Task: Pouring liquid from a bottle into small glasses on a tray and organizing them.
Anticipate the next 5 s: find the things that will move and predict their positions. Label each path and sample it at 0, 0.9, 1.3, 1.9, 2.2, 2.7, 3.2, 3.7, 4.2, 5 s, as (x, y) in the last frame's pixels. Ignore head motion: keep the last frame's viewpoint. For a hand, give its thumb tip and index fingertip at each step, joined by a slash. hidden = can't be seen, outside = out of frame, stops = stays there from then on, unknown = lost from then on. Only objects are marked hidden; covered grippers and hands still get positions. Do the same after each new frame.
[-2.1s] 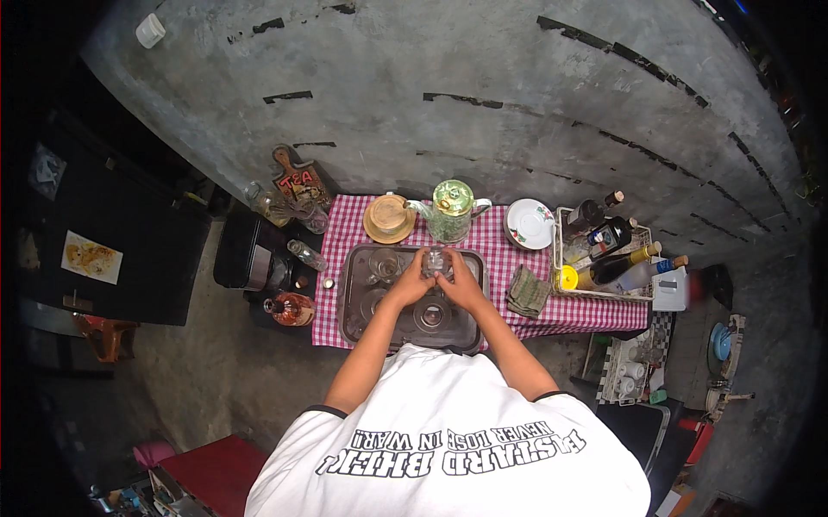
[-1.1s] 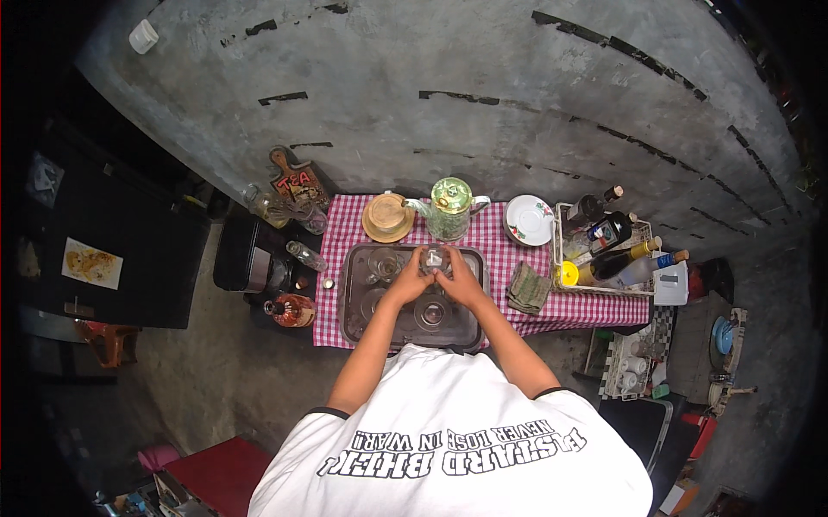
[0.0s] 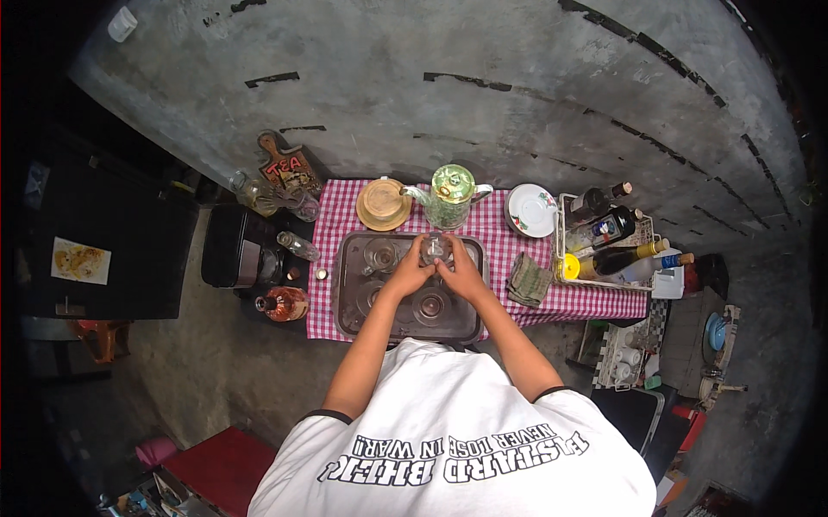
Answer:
small clear drinking glass: (436, 249) (438, 249) (436, 244) (439, 241) (438, 241) (439, 240) (441, 239) (439, 236) stops
left hand: (435, 266)/(426, 232) (436, 266)/(428, 233) (439, 258)/(429, 228) (443, 255)/(430, 223) (443, 255)/(432, 223) (444, 256)/(433, 226) (444, 255)/(436, 228) (443, 254)/(437, 229) (445, 250)/(436, 233) (443, 241)/(432, 240)
right hand: (436, 261)/(446, 234) (437, 260)/(448, 233) (438, 254)/(450, 231) (441, 252)/(453, 229) (440, 251)/(453, 228) (443, 250)/(455, 228) (443, 247)/(455, 228) (444, 245)/(453, 229) (445, 238)/(452, 230) (439, 229)/(452, 231)

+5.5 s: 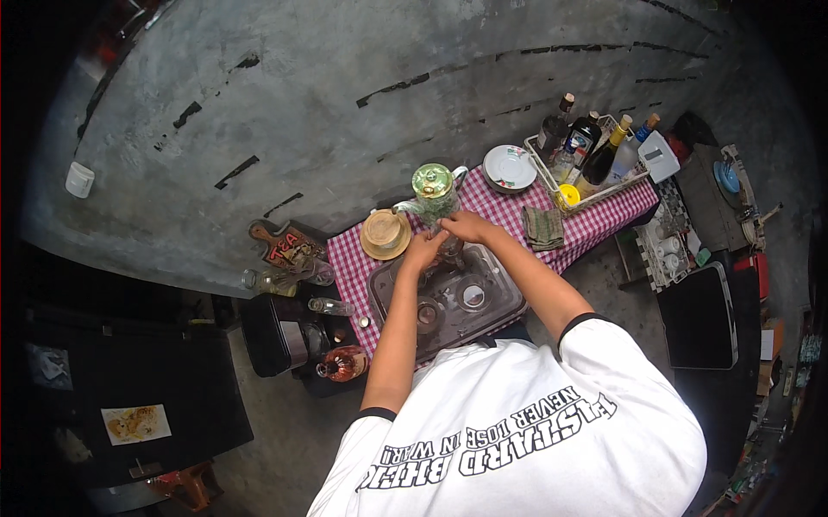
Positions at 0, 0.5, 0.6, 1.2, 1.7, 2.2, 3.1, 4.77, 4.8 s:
small clear drinking glass: (439, 230) (432, 238) (437, 238) (453, 243) (487, 261) (458, 280) (430, 354) (302, 353) (298, 350)
left hand: (447, 231)/(441, 241) (444, 236)/(435, 246) (450, 240)/(436, 245) (470, 253)/(436, 237) (487, 273)/(468, 259) (467, 284)/(451, 269) (440, 364)/(430, 339) (312, 368)/(304, 340) (308, 365)/(299, 337)
right hand: (437, 223)/(450, 230) (434, 229)/(445, 235) (437, 231)/(446, 234) (457, 244)/(443, 225) (499, 269)/(474, 244) (469, 289)/(454, 256) (438, 374)/(436, 334) (348, 377)/(347, 340) (345, 373)/(344, 336)

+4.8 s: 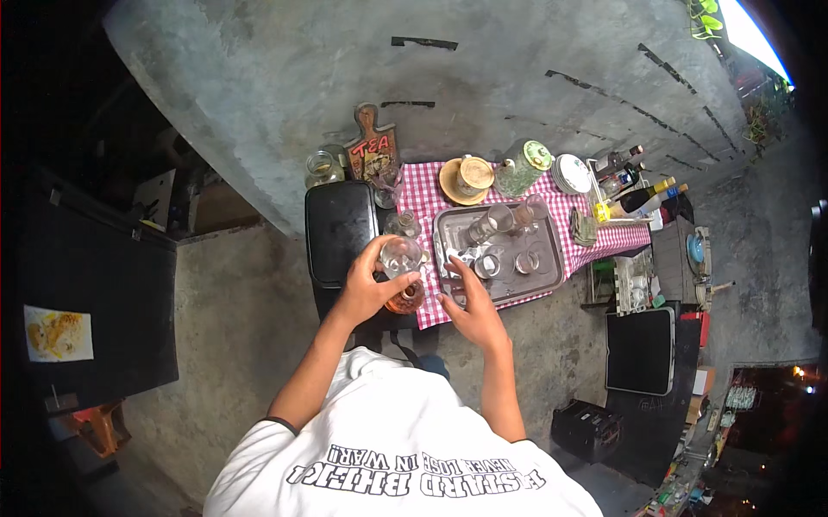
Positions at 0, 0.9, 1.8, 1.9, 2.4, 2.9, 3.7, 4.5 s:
small clear drinking glass: (401, 258) (379, 230) (379, 236) (379, 235) (378, 232) (370, 223) (482, 309) (570, 368)
clear glass bottle: (404, 225) (404, 225) (411, 226) (409, 225) (415, 217) (474, 225) (607, 331) (649, 351)
left hand: (415, 278)/(404, 244) (392, 244)/(379, 215) (393, 246)/(379, 219) (394, 245)/(380, 217) (396, 239)/(382, 214) (386, 230)/(374, 206) (494, 324)/(487, 288) (571, 387)/(577, 350)
right hand: (443, 298)/(455, 257) (403, 245)/(423, 207) (402, 242)/(407, 228) (402, 241)/(406, 227) (412, 230)/(418, 214) (458, 233)/(471, 211) (562, 315)/(581, 294) (597, 318)/(624, 307)

